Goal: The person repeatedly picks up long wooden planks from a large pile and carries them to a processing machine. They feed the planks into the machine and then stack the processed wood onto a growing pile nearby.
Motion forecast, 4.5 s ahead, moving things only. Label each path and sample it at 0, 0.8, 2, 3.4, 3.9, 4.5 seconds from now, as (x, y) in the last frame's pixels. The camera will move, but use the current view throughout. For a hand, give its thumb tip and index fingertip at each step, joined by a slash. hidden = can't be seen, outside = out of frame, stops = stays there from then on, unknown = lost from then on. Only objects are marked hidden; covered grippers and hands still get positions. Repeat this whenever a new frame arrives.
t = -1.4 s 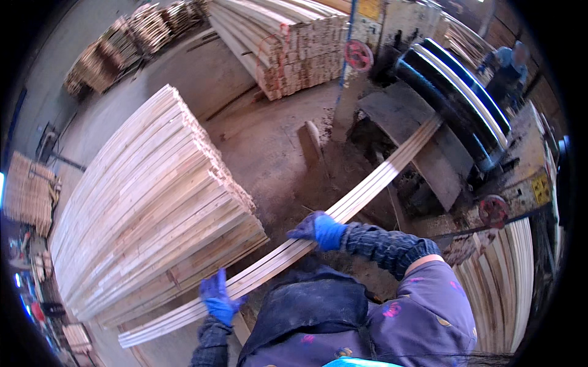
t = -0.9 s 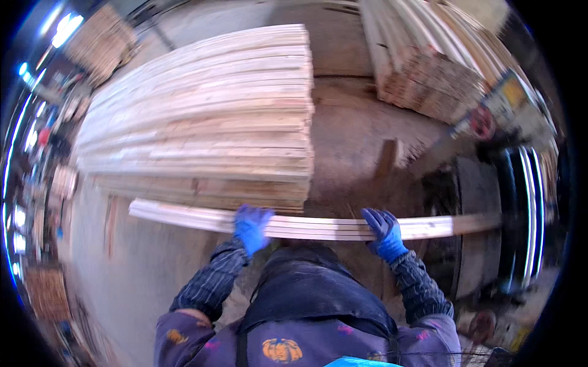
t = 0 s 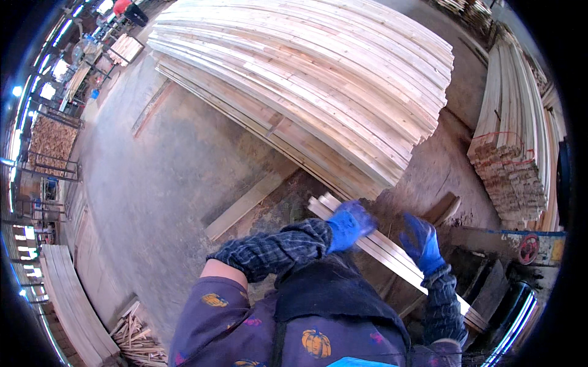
bundle of long wooden planks: (257, 131) (257, 131) (263, 171) (286, 164) (354, 247) (413, 267)
left hand: (360, 239)/(370, 222) (293, 215)/(290, 214) (284, 188)/(287, 191) (270, 158)/(281, 136) (263, 180)/(274, 167) (330, 221)/(356, 200)
right hand: (402, 235)/(407, 215) (344, 216)/(347, 214) (339, 240)/(342, 235) (393, 296)/(413, 265) (414, 300)/(427, 278) (434, 293)/(452, 276)

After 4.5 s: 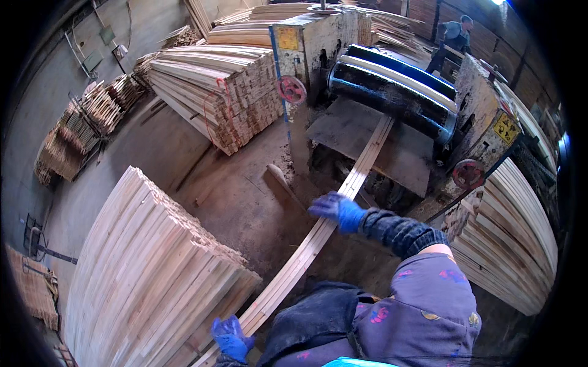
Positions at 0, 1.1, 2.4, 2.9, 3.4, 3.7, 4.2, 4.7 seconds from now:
bundle of long wooden planks: (299, 261) (276, 277) (271, 306) (269, 289) (290, 256) (295, 225) (330, 181) (315, 187)
left hand: (255, 338)/(235, 319) (259, 310)/(242, 297) (286, 310)/(263, 291) (260, 339)/(242, 324) (292, 306)/(299, 294) (315, 268)/(312, 252) (213, 322)/(218, 320) (184, 341)/(197, 341)
right hand: (333, 223)/(310, 210) (295, 254)/(272, 251) (340, 215)/(323, 215) (321, 245)/(293, 240) (306, 284)/(279, 277) (319, 254)/(303, 248) (337, 216)/(346, 202) (254, 262)/(255, 256)

